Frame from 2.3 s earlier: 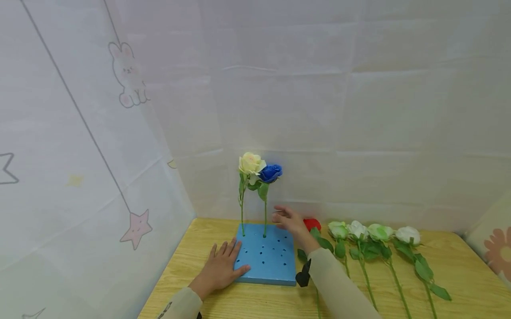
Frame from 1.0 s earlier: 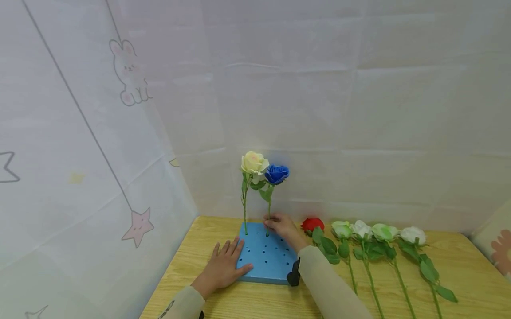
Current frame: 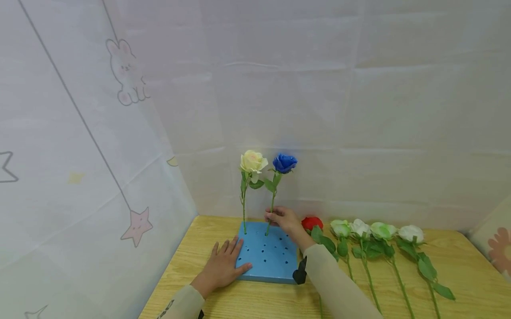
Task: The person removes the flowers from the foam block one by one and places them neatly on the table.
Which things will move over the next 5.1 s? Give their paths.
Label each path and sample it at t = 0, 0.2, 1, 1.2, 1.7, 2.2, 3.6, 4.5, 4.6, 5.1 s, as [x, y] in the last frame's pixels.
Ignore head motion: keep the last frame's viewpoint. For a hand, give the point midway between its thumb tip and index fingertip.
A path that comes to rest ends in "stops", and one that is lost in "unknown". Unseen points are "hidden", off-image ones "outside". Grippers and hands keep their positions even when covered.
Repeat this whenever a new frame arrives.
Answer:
blue rose: [276, 184] [276, 184] [298, 182] [304, 184] [314, 195] [330, 205] [401, 225] [438, 238] [441, 239] [448, 245]
right hand: [260, 213] [261, 213] [284, 212] [292, 215] [307, 226] [325, 236] [396, 260] [430, 272] [435, 273] [447, 282]

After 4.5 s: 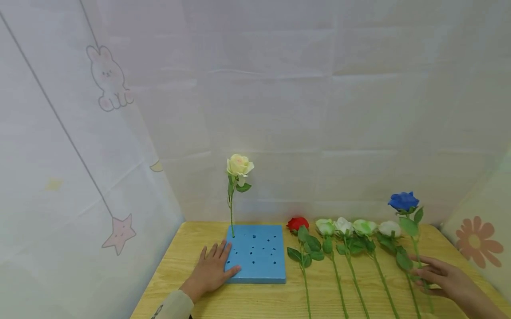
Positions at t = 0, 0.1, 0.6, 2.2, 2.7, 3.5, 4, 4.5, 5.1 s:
blue rose: [411, 229] [414, 231] [421, 236] hidden [417, 246] stops
right hand: [408, 263] [411, 264] [422, 271] unknown

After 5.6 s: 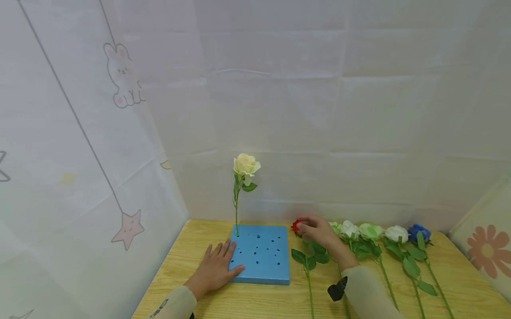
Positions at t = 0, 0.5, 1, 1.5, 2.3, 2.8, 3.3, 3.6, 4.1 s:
pale yellow rose: [240, 185] [240, 185] [240, 185] [240, 185] [238, 183] [238, 181] [241, 176] [248, 171] [267, 166]
right hand: [291, 222] [270, 220] [250, 214] [239, 213] [226, 211] [226, 214] [229, 208] [237, 207] [257, 203]

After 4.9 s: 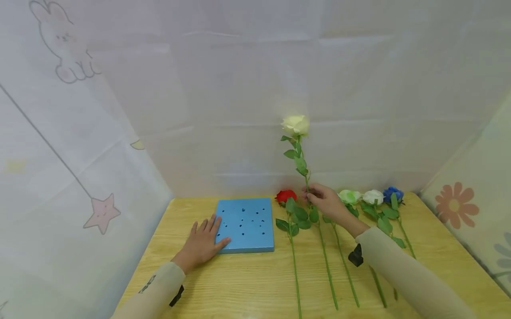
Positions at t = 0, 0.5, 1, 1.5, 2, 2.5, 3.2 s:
pale yellow rose: [301, 155] [333, 161] [386, 165] [426, 176] [439, 193] [439, 207] [431, 216]
right hand: [297, 193] [326, 200] [376, 205] [418, 212] [436, 225] [440, 236] [435, 239]

